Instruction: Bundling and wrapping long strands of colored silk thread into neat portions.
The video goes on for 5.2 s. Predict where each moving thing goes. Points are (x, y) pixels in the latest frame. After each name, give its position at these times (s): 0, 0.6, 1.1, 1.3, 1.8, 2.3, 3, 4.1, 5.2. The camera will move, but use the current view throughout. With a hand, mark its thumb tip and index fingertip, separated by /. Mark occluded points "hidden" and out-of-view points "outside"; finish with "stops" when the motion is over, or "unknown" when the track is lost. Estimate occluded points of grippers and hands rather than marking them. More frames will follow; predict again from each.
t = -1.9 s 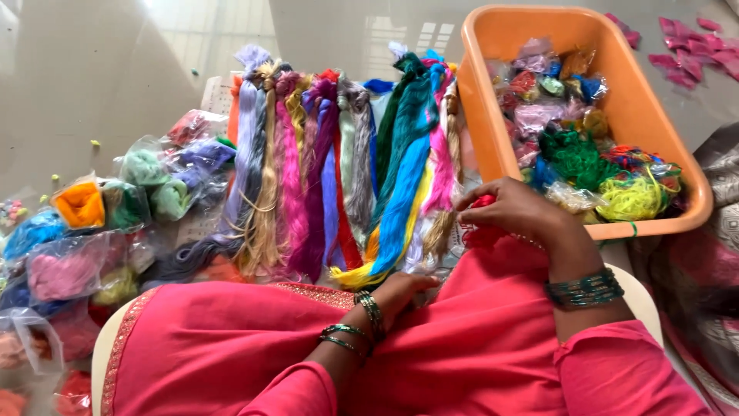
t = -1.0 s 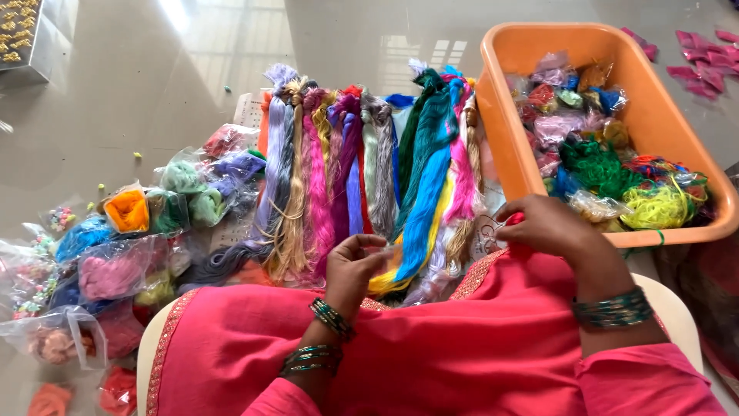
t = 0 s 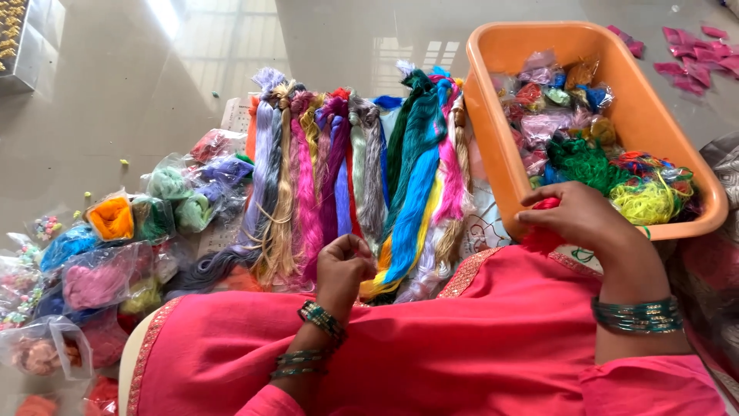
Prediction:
red silk thread bundle: (543, 226) (520, 221) (506, 231) (467, 245) (430, 243) (425, 242) (401, 246) (413, 246) (398, 238)
small clear plastic bag: hidden hidden hidden hidden (390, 235) (391, 234) (376, 231) (384, 225) (381, 221)
golden silk thread skein: (457, 211) (467, 189) (449, 185) stops
left hand: (369, 258)/(369, 249) (459, 242)/(470, 220) (420, 229)/(414, 227) (403, 242)/(406, 241) (389, 235)/(380, 239) (383, 233)/(378, 236) (378, 231)/(371, 234) (380, 229)/(384, 214) (380, 238)/(382, 210)
right hand: (521, 216)/(523, 209) (502, 211)/(496, 210) (482, 227)/(478, 218) (442, 247)/(431, 222) (406, 239)/(412, 241) (403, 236)/(411, 232) (386, 245)/(380, 224) (395, 232)/(398, 228) (393, 228)/(385, 217)

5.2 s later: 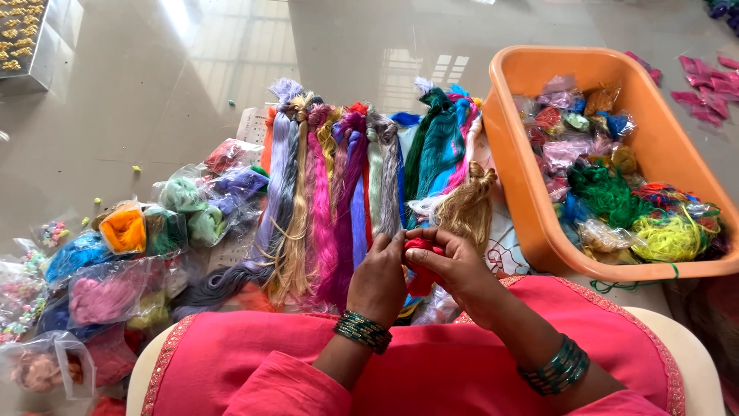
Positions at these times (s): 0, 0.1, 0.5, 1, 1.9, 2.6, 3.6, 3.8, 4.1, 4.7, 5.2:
red silk thread bundle: (420, 261) (422, 262) (435, 253) (418, 263) (424, 266) (429, 279) (439, 248) (419, 269) (425, 270) (427, 260) (428, 267)
small clear plastic bag: (402, 243) (402, 245) (409, 245) hidden hidden hidden (393, 257) (396, 251) (400, 242) hidden hidden
left hand: (400, 260)/(402, 230) (399, 261)/(402, 232) (396, 262)/(405, 237) (396, 261)/(407, 241) (404, 270)/(413, 248) (412, 259)/(423, 222) (394, 240)/(387, 251) (397, 247)/(391, 251) (397, 243)/(389, 248) (411, 251)/(402, 254) (408, 252)/(405, 254)
right hand: (416, 251)/(406, 238) (415, 252)/(407, 238) (431, 240)/(426, 231) (421, 244)/(409, 239) (412, 253)/(420, 250) (425, 250)/(415, 261) (432, 238)/(424, 226) (417, 251)/(395, 242) (414, 259)/(403, 250) (428, 245)/(415, 245) (425, 244)/(412, 250)

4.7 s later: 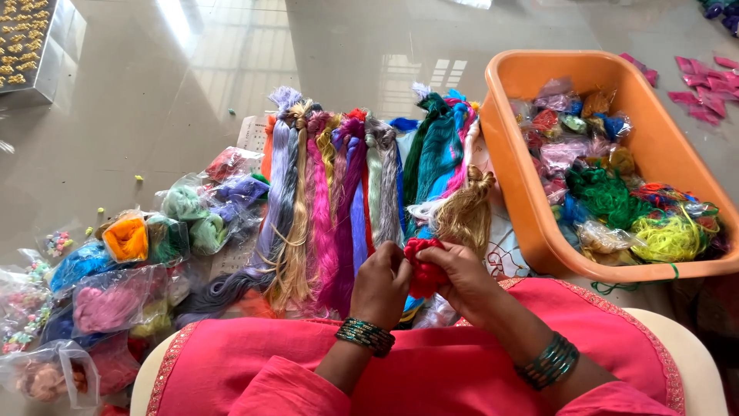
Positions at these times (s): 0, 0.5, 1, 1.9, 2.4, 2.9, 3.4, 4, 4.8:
red silk thread bundle: (424, 265) (425, 272) (429, 267) (424, 270) (418, 267) (415, 275) (414, 262) (407, 262) (427, 257)
small clear plastic bag: hidden hidden (407, 276) (406, 255) (402, 248) (403, 253) (399, 246) (392, 249) hidden
left hand: (408, 256)/(400, 260) (405, 257)/(403, 259) (404, 259)/(402, 262) (404, 258)/(401, 262) (405, 256)/(408, 259) (398, 255)/(398, 263) (401, 254)/(403, 259) (382, 245)/(387, 253) (421, 266)/(425, 246)
right hand: (424, 250)/(412, 250) (421, 249)/(409, 255) (424, 252)/(416, 259) (427, 248)/(413, 255) (426, 257)/(408, 252) (419, 255)/(407, 248) (427, 245)/(411, 242) (413, 257)/(401, 238) (420, 248)/(411, 247)

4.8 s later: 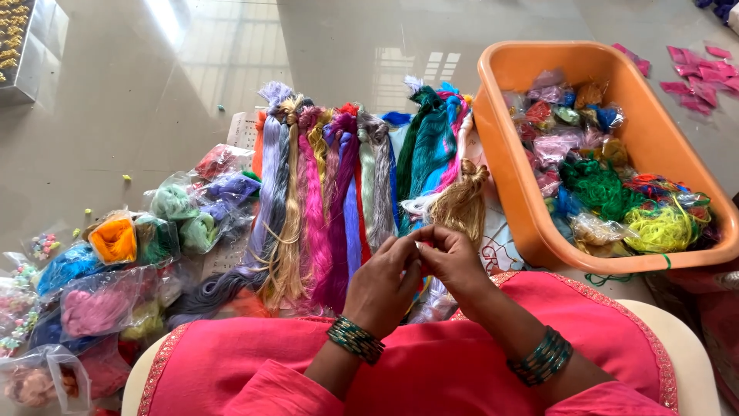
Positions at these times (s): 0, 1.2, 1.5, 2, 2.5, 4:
red silk thread bundle: (423, 252) (412, 266) (419, 266) (415, 248) (414, 242) (409, 238)
small clear plastic bag: hidden (398, 262) (402, 256) (408, 246) (409, 237) (401, 238)
left hand: (416, 261)/(420, 241) (393, 247)/(394, 251) (407, 255)/(404, 258) (408, 258)/(404, 263) (408, 252)/(403, 256) (390, 237)/(398, 236)
right hand: (416, 243)/(406, 242) (415, 247)/(402, 244) (411, 251)/(404, 237) (404, 253)/(403, 236) (410, 241)/(401, 226) (423, 233)/(422, 224)

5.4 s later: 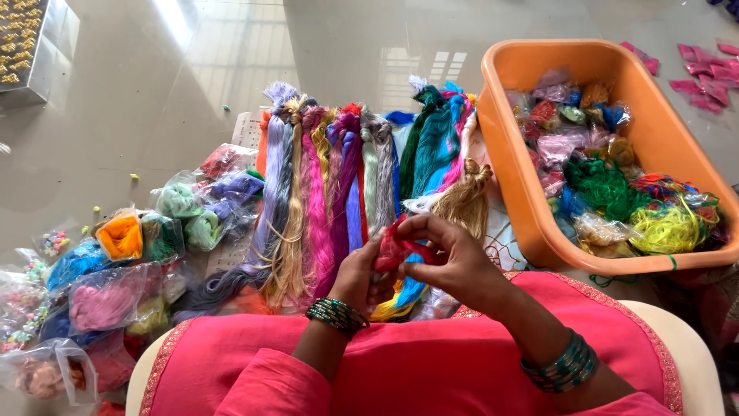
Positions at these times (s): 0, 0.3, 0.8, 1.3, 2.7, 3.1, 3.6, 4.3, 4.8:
red silk thread bundle: (397, 251) (400, 256) (413, 237) (401, 260) (381, 250) (373, 260) (377, 257) (369, 247) (376, 252)
small clear plastic bag: (388, 252) (392, 259) (398, 239) (398, 256) (381, 248) (376, 256) (377, 254) (370, 244) (378, 246)
left hand: (378, 230)/(397, 258) (383, 244)/(400, 273) (402, 245)/(410, 243) (399, 246)/(408, 259) (365, 218)/(393, 237) (364, 220)/(385, 242) (361, 215)/(384, 246) (345, 217)/(368, 241) (354, 216)/(376, 237)
right hand: (404, 268)/(399, 235) (401, 275)/(398, 246) (415, 250)/(409, 234) (412, 246)/(417, 250) (396, 261)/(388, 242) (382, 285)/(381, 245) (387, 269)/(383, 236) (367, 283)/(383, 218) (376, 274)/(379, 234)

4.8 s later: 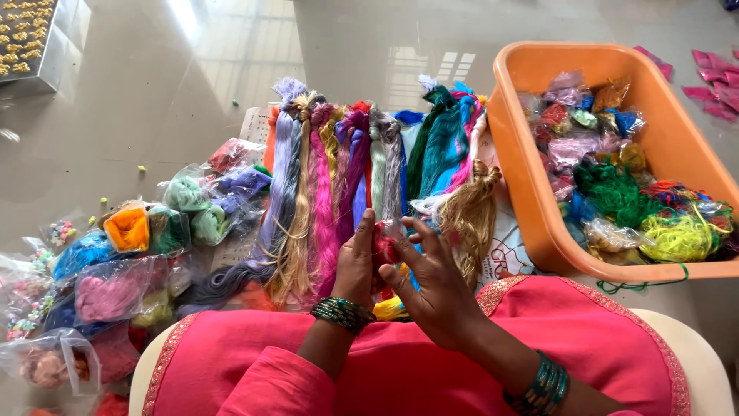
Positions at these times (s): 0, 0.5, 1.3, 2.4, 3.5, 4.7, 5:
red silk thread bundle: (385, 248) (390, 245) (391, 249) (387, 243) (389, 230) (392, 236) (394, 245)
left hand: (364, 212)/(385, 234) (377, 219)/(387, 238) (378, 220)/(387, 243) (379, 228)/(385, 244) (390, 232)/(398, 242) (406, 248)/(407, 240) (411, 253)/(416, 241)
right hand: (385, 271)/(389, 230) (422, 233)/(400, 222) (391, 278)/(406, 266) (397, 265)/(400, 263) (418, 257)/(403, 236) (416, 257)/(417, 230) (408, 272)/(400, 246)

